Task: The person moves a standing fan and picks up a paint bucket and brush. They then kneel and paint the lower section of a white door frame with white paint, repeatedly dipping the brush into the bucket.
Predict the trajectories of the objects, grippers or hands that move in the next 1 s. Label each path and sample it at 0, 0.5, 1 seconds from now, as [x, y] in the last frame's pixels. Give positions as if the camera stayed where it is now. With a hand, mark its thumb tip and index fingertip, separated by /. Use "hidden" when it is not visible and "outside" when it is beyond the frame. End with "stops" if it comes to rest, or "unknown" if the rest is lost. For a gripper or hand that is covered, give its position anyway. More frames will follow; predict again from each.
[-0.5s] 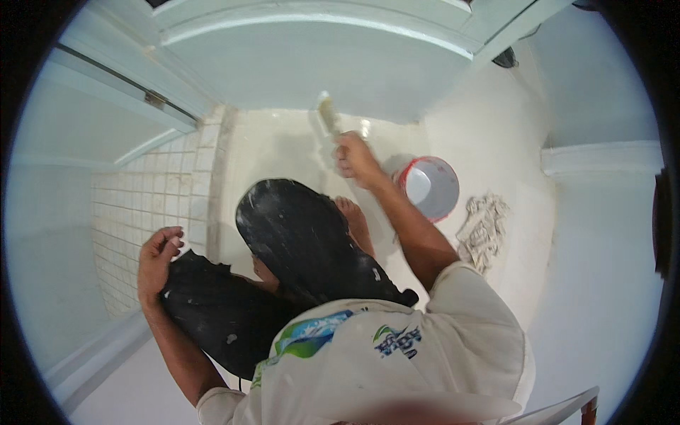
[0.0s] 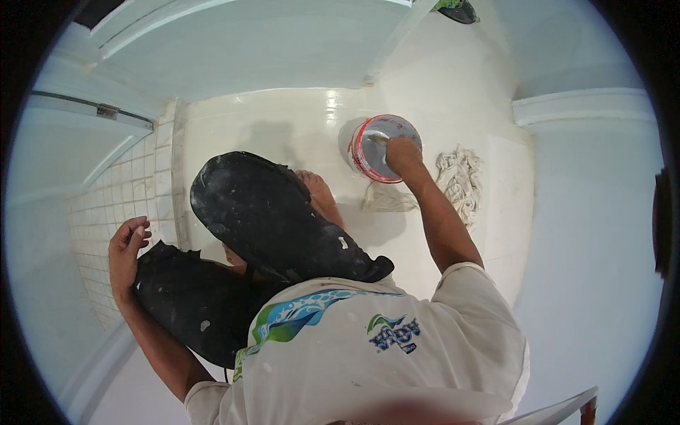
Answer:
paint brush: [381, 141] [398, 146] [424, 175]
left hand: [140, 228]/[145, 219] [147, 225]/[151, 217] [137, 250]/[141, 241]
right hand: [392, 149]/[394, 150] [407, 154]/[409, 155] [439, 195]/[426, 195]

